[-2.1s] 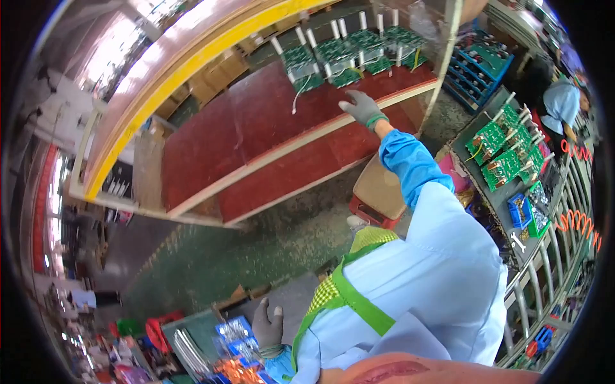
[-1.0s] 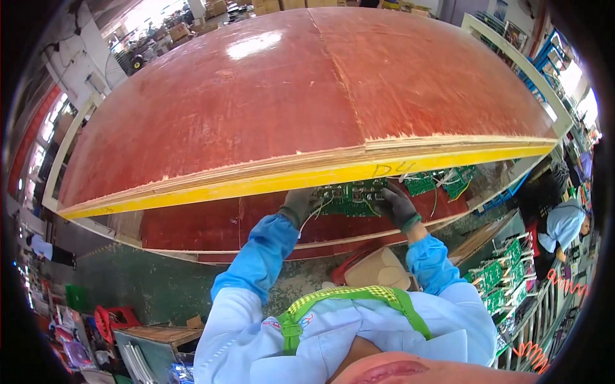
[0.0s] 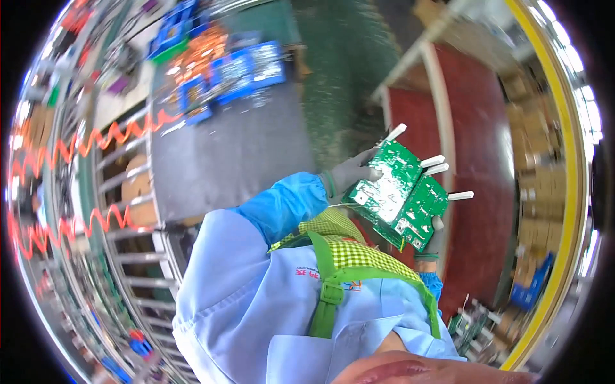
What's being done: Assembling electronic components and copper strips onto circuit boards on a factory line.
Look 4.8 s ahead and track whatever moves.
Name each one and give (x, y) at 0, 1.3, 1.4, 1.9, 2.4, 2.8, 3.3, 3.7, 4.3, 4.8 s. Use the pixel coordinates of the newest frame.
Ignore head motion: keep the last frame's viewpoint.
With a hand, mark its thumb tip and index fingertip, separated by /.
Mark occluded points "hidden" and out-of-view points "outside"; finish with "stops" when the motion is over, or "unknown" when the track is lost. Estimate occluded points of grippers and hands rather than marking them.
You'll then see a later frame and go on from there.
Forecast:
green circuit board with white wire: (386, 180) hidden hidden hidden hidden hidden (170, 183) stops
green circuit board with white brackets: (421, 211) (198, 175) stops
green circuit board with green wire: (465, 322) (465, 322) (465, 322) (465, 322) (464, 313) (456, 303) (462, 265) (374, 193) (249, 155) (232, 152)
green circuit board with yellow wire: (451, 345) (451, 345) (451, 345) (451, 345) (454, 336) (443, 333) (459, 294) (417, 210) (287, 153) (278, 145)
left hand: (381, 175)/(384, 152) (199, 144)/(203, 133) (278, 145)/(286, 132) (461, 284)/(455, 281) (463, 295)/(464, 296) (456, 291)/(459, 289) (458, 261)/(465, 246) (360, 194)/(357, 164) (241, 158)/(234, 146) (261, 175)/(257, 160)
right hand: (438, 216)/(424, 202) (340, 190)/(355, 175) (390, 219)/(404, 210) (436, 351)/(436, 349) (434, 338)/(435, 333) (444, 345)/(445, 338) (456, 305)/(457, 293) (423, 206)/(417, 190) (311, 148)/(313, 134) (298, 141)/(292, 143)

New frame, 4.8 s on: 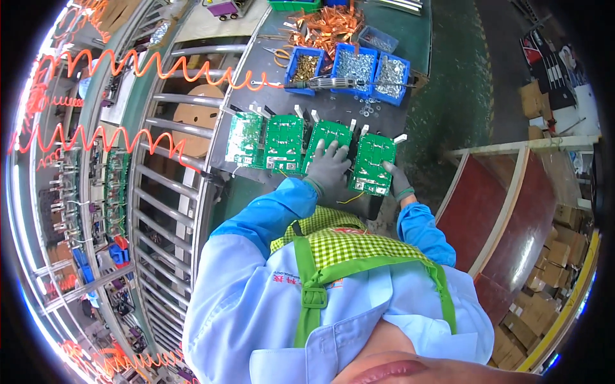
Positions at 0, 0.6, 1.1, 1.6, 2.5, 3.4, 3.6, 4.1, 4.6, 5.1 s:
bunch of copper strips: hidden hidden hidden (329, 24) (339, 11) (378, 155) (375, 158) stops
left hand: (342, 177)/(346, 162) (298, 58)/(298, 50) (315, 74)/(322, 66) (317, 80)/(324, 73) (316, 75)/(319, 75) (310, 59)/(309, 59) (308, 58)/(312, 58) (289, 23)/(299, 19) (238, 134)/(248, 134) (225, 164)/(235, 155)
right hand: (384, 163)/(376, 159) (432, 140)/(437, 135) (367, 52)/(371, 45) (317, 36)/(323, 33) (335, 10)/(345, 11) (375, 180)/(374, 171) (380, 183)/(384, 168) (379, 180)/(380, 174) (384, 174)/(387, 168) (300, 181)/(294, 187)

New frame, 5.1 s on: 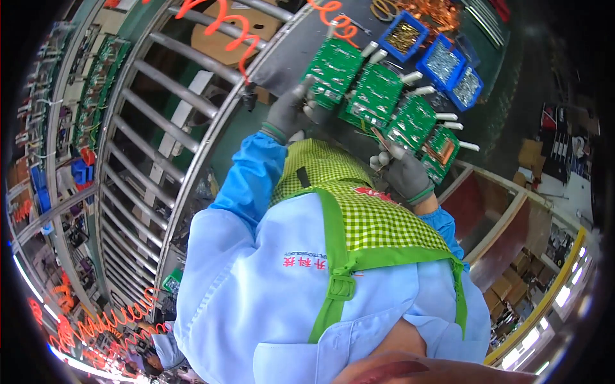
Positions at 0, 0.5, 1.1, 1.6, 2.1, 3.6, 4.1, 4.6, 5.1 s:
bent copper strip: (381, 138) (323, 109) (319, 105) (316, 97) (320, 95) (282, 101) (290, 99) (294, 97) (305, 96)
left hand: (300, 88)/(312, 82) (302, 89)/(309, 89) (316, 92)/(318, 94) (311, 93)/(319, 91) (316, 90)/(320, 95) (286, 92)/(289, 97) (290, 92)/(293, 97) (297, 90)/(300, 94) (305, 87)/(310, 90)
right hand: (396, 146)/(384, 148) (322, 130)/(328, 117) (328, 117)/(323, 108) (326, 117)/(321, 110) (312, 120)/(315, 119) (464, 81)/(464, 78) (428, 73)/(428, 65) (447, 63)/(446, 61) (316, 81)/(316, 73)

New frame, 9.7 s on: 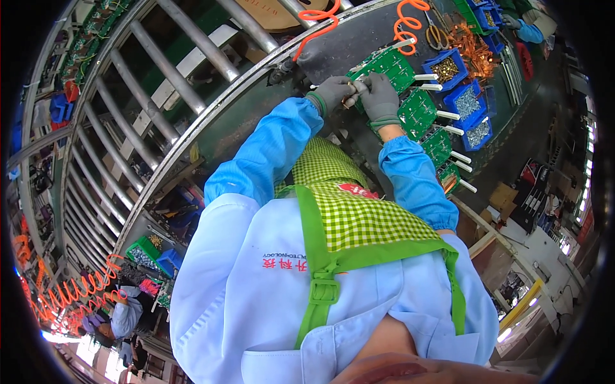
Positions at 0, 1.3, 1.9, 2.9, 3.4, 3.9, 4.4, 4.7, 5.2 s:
bent copper strip: hidden hidden hidden hidden hidden hidden (366, 154) (369, 118) (365, 114)
left hand: (355, 90)/(359, 92) (356, 89)/(359, 89) (350, 82)/(353, 84) (337, 124)/(337, 128) (349, 97)/(354, 98) (356, 97)/(360, 97) (363, 97)/(367, 102) (363, 98)/(369, 103) (370, 102)/(370, 112)
right hand: (359, 84)/(366, 82) (363, 87)/(367, 83) (357, 77)/(363, 72) (435, 183)/(440, 180) (449, 181)/(450, 178) (451, 166)/(451, 157) (367, 165)/(366, 164) (369, 120)/(361, 126) (364, 113)/(353, 122)

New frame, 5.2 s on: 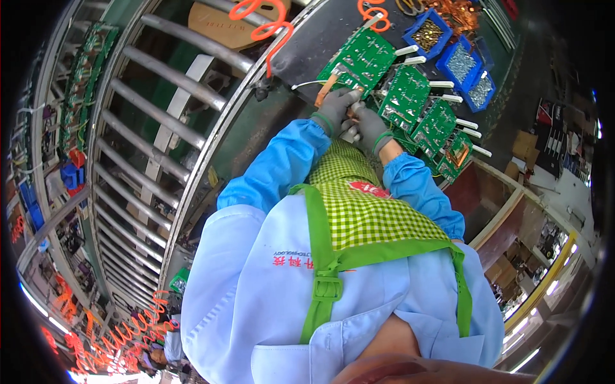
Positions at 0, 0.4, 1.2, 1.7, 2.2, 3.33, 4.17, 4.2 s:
bent copper strip: (355, 106) (342, 106) (320, 113) (326, 111) (329, 111) (344, 104) stops
left hand: (355, 92)/(359, 102) (348, 94)/(348, 99) (322, 99)/(323, 102) (325, 98)/(325, 101) (330, 96)/(331, 98) (349, 92)/(352, 95) stops
right hand: (352, 106)/(345, 116) (458, 119)/(444, 112) (471, 81)/(472, 77) (454, 71)/(452, 65) (458, 64)/(458, 60) (362, 87)/(362, 85) (357, 91)/(357, 85) (356, 91)/(357, 85)

